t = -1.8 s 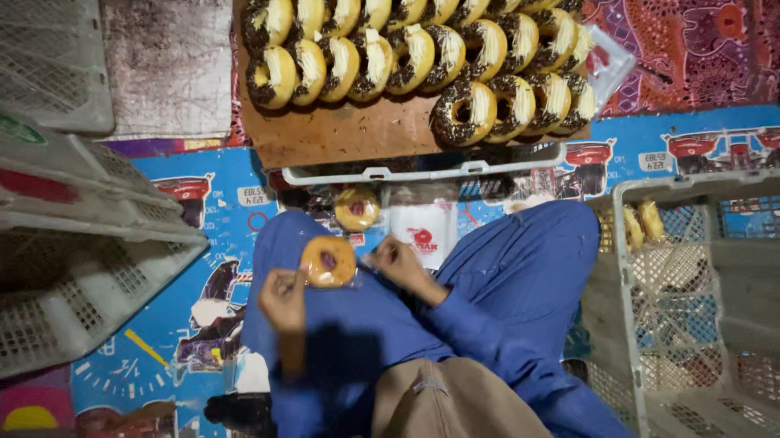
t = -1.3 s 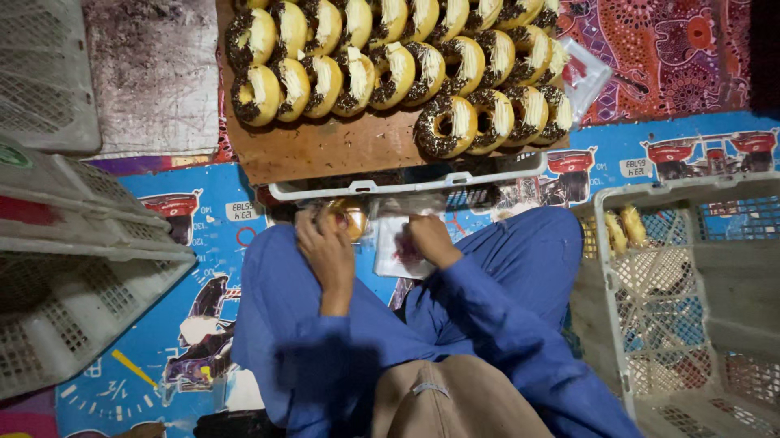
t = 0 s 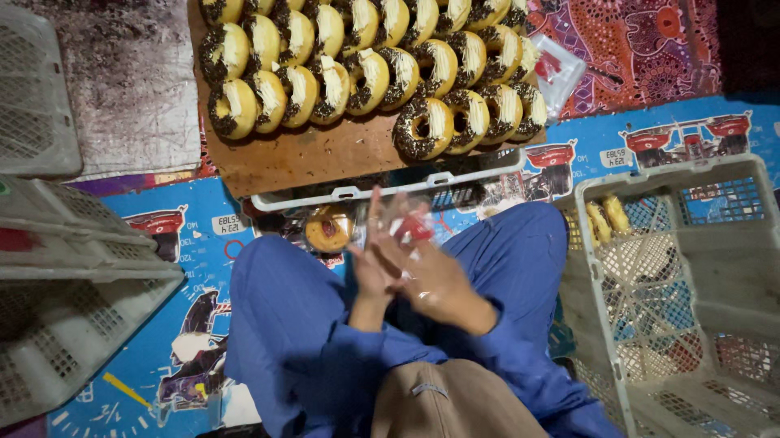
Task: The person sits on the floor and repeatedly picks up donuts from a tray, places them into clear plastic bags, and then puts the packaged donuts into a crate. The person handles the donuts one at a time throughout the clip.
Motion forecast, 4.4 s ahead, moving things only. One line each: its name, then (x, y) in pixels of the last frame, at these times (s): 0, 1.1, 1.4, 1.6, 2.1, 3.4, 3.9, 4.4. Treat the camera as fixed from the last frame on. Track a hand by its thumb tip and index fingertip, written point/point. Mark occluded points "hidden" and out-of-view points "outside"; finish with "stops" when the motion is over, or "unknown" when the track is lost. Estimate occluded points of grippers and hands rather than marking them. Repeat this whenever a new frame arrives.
chocolate sprinkle and cream donut: (423, 128) (351, 258) (350, 246) (411, 328) (425, 331) (298, 254) (322, 232) (322, 232)
clear plastic bag with red logo: (405, 231) (343, 261) (345, 249) (408, 328) (426, 333) (303, 253) (326, 232) (326, 232)
left hand: (360, 245)/(376, 214) (301, 255)/(307, 201) (327, 248)/(354, 203) (371, 279)/(363, 257) (406, 317)/(398, 319) (273, 283)/(265, 282) (297, 246)/(285, 241) (410, 249)/(408, 242)
right hand: (395, 284)/(389, 237) (362, 289)/(386, 220) (381, 291)/(367, 285) (398, 306)/(392, 293) (420, 329)/(405, 306) (340, 255)/(339, 261) (399, 242)/(402, 229) (409, 275)/(404, 267)

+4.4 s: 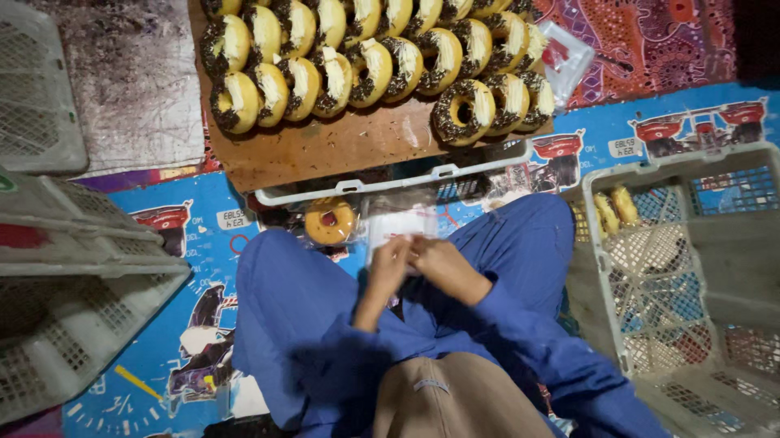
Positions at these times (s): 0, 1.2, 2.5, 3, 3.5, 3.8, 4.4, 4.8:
chocolate sprinkle and cream donut: (329, 220) (329, 220) (329, 220) (329, 220) (329, 220) (329, 220) (329, 220) (358, 227)
chocolate sprinkle and cream donut: (463, 112) (405, 251) (438, 310) (339, 252) (362, 305) (345, 299) (299, 288) (333, 236)
clear plastic bag with red logo: (402, 237) (340, 228) (440, 325) (339, 268) (358, 317) (337, 304) (293, 295) (327, 240)
left hand: (416, 239)/(415, 231) (304, 233)/(320, 208) (410, 283)/(402, 293) (329, 275)/(320, 249) (325, 277)/(332, 274) (299, 267)/(305, 276) (277, 311)/(275, 314) (311, 250)/(302, 259)
right hand: (416, 265)/(411, 257) (399, 278)/(441, 202) (427, 299)/(405, 283) (473, 220)/(470, 180) (362, 285)/(349, 260) (367, 231)/(364, 250) (342, 283)/(349, 294) (343, 240)/(353, 226)

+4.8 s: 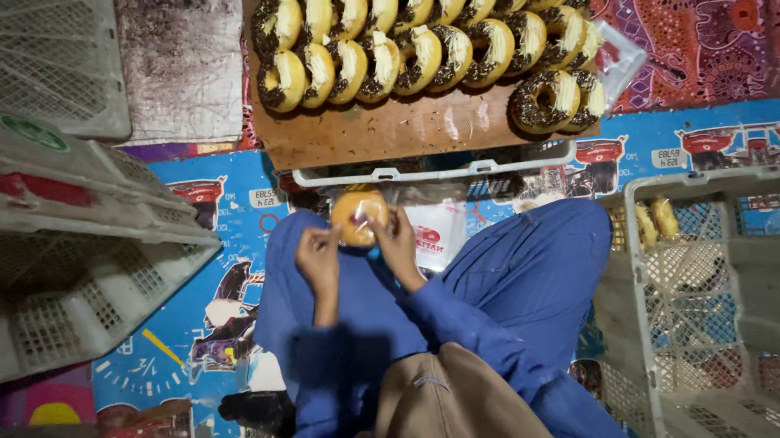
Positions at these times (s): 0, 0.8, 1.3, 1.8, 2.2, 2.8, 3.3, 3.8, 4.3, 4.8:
bagged donut: hidden (465, 206) outside (770, 218) (751, 215) stops
bagged donut: hidden (453, 218) outside (743, 215) (729, 216) stops
chocolate sprinkle and cream donut: (390, 212) (447, 230) (766, 216) (716, 212) (707, 217) stops
chocolate sprinkle and cream donut: (360, 218) (432, 247) (731, 216) (686, 214) stops
chocolate sprinkle and cream donut: (544, 102) (544, 102) (544, 102) (544, 102) (544, 102) (544, 102) (544, 102) (544, 102) (544, 102) (519, 120)
clear plastic bag with red logo: (360, 219) (436, 246) hidden hidden hidden hidden hidden hidden hidden hidden
clear plastic bag with red logo: (433, 234) (433, 234) (433, 234) (433, 234) (433, 234) (416, 222) (414, 227) (425, 228) (427, 214) (360, 205)
left hand: (337, 230)/(328, 237) (435, 223)/(431, 206) (526, 237)/(523, 211) (391, 228)/(397, 223) (414, 244)/(396, 220) (419, 240)/(390, 226) (418, 238)/(390, 227) (439, 228)/(441, 219) (404, 200)/(418, 186) (330, 199)/(341, 198)
right hand: (369, 223)/(380, 210) (447, 257)/(475, 201) (711, 226)/(772, 203) (694, 198)/(743, 198) (498, 233)/(494, 217) (427, 215)/(427, 202) (427, 222)/(419, 199) (441, 250)/(438, 240) (442, 293)/(423, 245) (515, 150)/(555, 74)

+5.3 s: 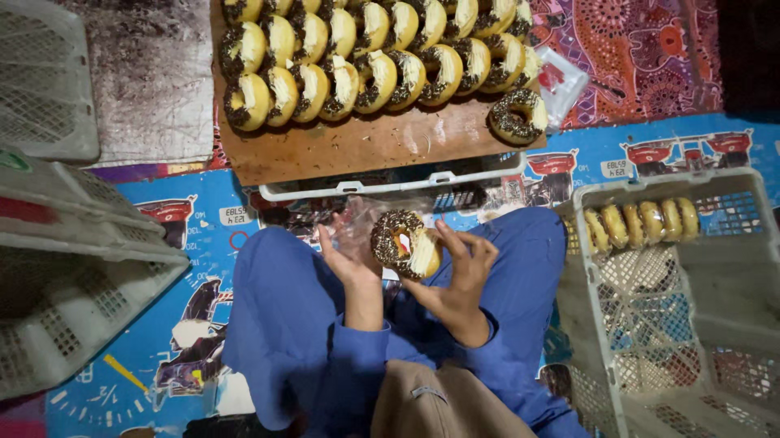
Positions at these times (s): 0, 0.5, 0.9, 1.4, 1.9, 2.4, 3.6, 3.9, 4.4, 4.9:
chocolate sprinkle and cream donut: (406, 243) (404, 242) (408, 231) (394, 238) (382, 216) (414, 302) (401, 303) (325, 250) (345, 297) (290, 230)
clear plastic bag with red logo: (357, 227) (354, 226) (353, 222) (375, 230) (380, 214) (411, 296) (401, 303) (325, 250) (345, 297) (293, 233)
left hand: (316, 225)/(335, 215) (323, 226)/(338, 212) (318, 227)/(334, 209) (340, 231)/(344, 207) (380, 233)/(400, 202) (409, 283)/(411, 274) (383, 293)/(383, 287) (306, 265)/(301, 237) (300, 271)/(315, 261) (264, 257)/(265, 261)
right hand: (404, 272)/(443, 220) (399, 275)/(440, 221) (400, 263)/(443, 203) (388, 270)/(428, 205) (400, 264)/(419, 224) (404, 272)/(404, 256) (413, 286)/(404, 269) (501, 225)/(504, 207) (353, 287)/(345, 259) (335, 235)/(333, 240)

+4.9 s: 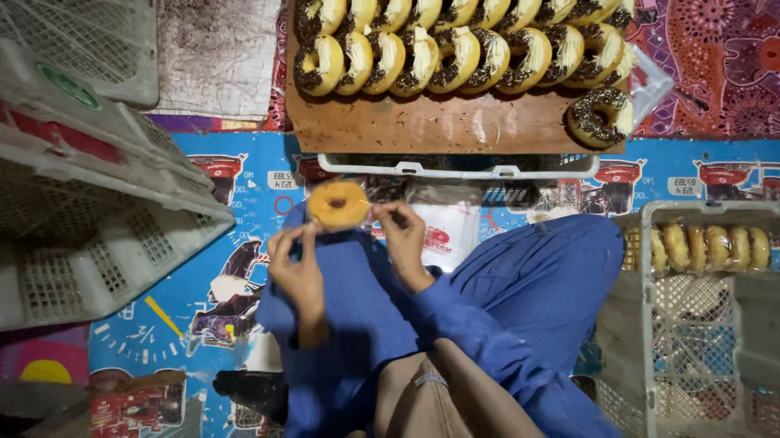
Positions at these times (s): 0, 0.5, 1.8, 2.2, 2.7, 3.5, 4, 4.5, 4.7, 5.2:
chocolate sprinkle and cream donut: (338, 204) (376, 203) (381, 196) stops
chocolate sprinkle and cream donut: (600, 118) (600, 118) (600, 118) (600, 118) (482, 240) (454, 245) (487, 336) (418, 272) (412, 248) (414, 300)
clear plastic bag with red logo: (340, 208) (375, 204) (382, 199) stops
clear plastic bag with red logo: (444, 234) (430, 236) (501, 210) (401, 187) (416, 197) (459, 243) (489, 334) (421, 277) (414, 250) (414, 298)
left hand: (311, 229)/(311, 233) (357, 208)/(352, 206) (470, 233)/(473, 187) (364, 186)/(383, 183) (370, 191)/(391, 172) (429, 219)/(441, 200) (462, 290)/(456, 295) (395, 268)/(403, 235) (404, 275)/(392, 235) (379, 254)/(387, 266)
right hand: (380, 215)/(378, 219) (445, 227)/(452, 207) (487, 245)/(502, 197) (581, 163)/(673, 87) (467, 265)/(544, 206) (463, 286)/(455, 281) (497, 305)/(480, 285) (579, 219)/(579, 220) (455, 279)/(453, 234) (429, 262)/(416, 246)

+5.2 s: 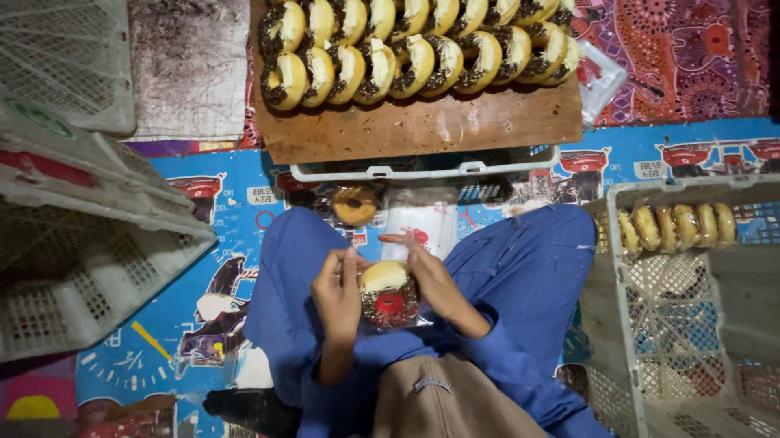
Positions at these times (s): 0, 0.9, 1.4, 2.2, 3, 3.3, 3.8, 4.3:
chocolate sprinkle and cream donut: (389, 294) (340, 215) (355, 212) (351, 208) (351, 208) (351, 208) (351, 208) hidden
chocolate sprinkle and cream donut: (284, 80) (284, 80) (284, 80) (284, 80) (284, 80) (284, 80) (283, 110) (309, 224)
clear plastic bag with red logo: (389, 292) (342, 217) (355, 214) (356, 210) (356, 210) (356, 210) (356, 210) hidden
clear plastic bag with red logo: (420, 229) (420, 229) (404, 236) (406, 236) (380, 184) (259, 213) (233, 203) (282, 217)
left hand: (351, 253)/(361, 264) (319, 225)/(315, 228) (343, 224)/(333, 205) (414, 256)/(386, 236) (365, 228)/(347, 183) (227, 207)/(247, 199) (206, 219)/(229, 189) (251, 231)/(267, 175)
right hand: (399, 256)/(386, 242) (411, 231)/(422, 213) (420, 229)/(422, 217) (416, 229)/(413, 214) (390, 208)/(387, 174) (298, 226)/(297, 214) (290, 127)/(280, 55) (324, 258)/(345, 185)

